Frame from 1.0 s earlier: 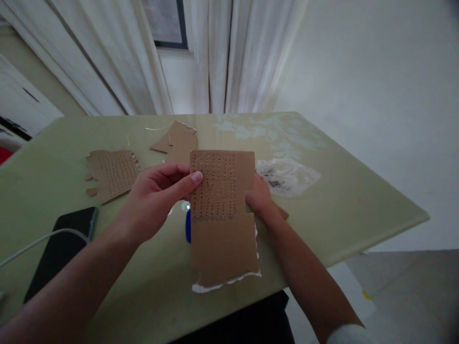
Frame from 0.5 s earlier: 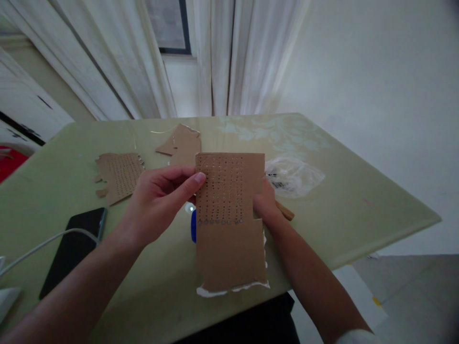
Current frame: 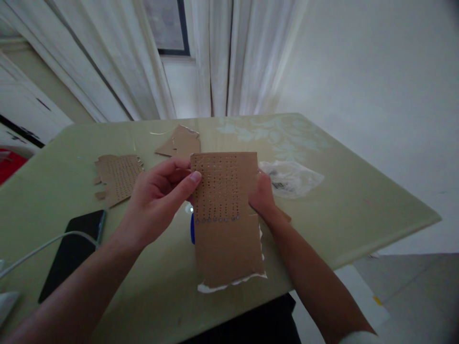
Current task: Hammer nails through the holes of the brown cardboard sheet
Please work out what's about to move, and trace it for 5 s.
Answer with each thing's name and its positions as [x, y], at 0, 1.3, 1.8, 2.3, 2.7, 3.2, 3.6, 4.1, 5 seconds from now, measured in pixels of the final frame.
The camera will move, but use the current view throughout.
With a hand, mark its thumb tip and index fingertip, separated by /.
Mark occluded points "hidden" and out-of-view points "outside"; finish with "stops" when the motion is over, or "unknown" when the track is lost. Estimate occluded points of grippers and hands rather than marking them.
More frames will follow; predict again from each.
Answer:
large perforated brown cardboard sheet with a torn white edge: [227, 221] [223, 201] stops
left hand: [204, 175]/[200, 174] [216, 181]/[215, 181] [212, 180]/[210, 184] [210, 177]/[205, 188] [202, 170]/[207, 182] [203, 169]/[211, 173] [201, 169]/[209, 173] [195, 167]/[214, 159] [204, 175]/[216, 165]

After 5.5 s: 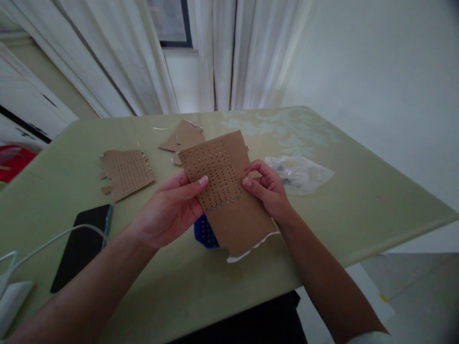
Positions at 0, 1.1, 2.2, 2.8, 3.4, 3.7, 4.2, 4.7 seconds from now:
large perforated brown cardboard sheet with a torn white edge: [226, 196] [227, 200] [227, 202] [226, 201] [226, 201] [227, 201] [226, 200] [234, 188]
left hand: [212, 176]/[220, 155] [215, 183]/[222, 162] [214, 184]/[218, 162] [213, 178]/[220, 162] [213, 178]/[219, 163] [213, 179]/[219, 163] [212, 178]/[218, 161] [185, 188]/[203, 179]
right hand: [243, 179]/[245, 175] [242, 182]/[249, 185] [241, 184]/[249, 185] [241, 183]/[250, 185] [241, 184]/[251, 186] [241, 185]/[251, 187] [240, 185]/[250, 186] [244, 183]/[243, 173]

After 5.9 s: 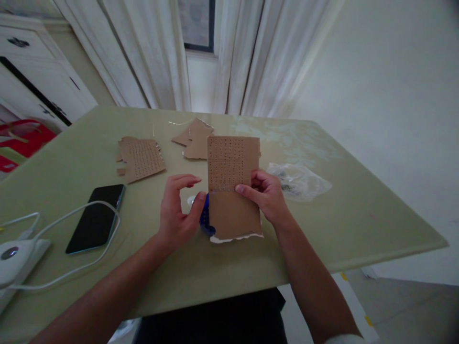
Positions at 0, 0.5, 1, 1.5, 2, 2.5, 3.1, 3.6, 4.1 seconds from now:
large perforated brown cardboard sheet with a torn white edge: [235, 188] [230, 195] [238, 190] [237, 193] [233, 196] [228, 194] [227, 197] [234, 188] [233, 189]
left hand: [202, 193]/[203, 184] [203, 203]/[210, 204] [184, 176]/[182, 177] [198, 183]/[199, 177] [206, 194]/[208, 195] [202, 194]/[205, 190] [204, 203]/[207, 208] [176, 175]/[173, 179] [177, 177]/[176, 176]
right hand: [235, 188]/[241, 184] [228, 197]/[243, 195] [242, 182]/[245, 182] [241, 190]/[245, 184] [235, 193]/[240, 188] [231, 191]/[237, 188] [225, 198]/[233, 192] [237, 182]/[240, 181] [235, 186]/[239, 181]

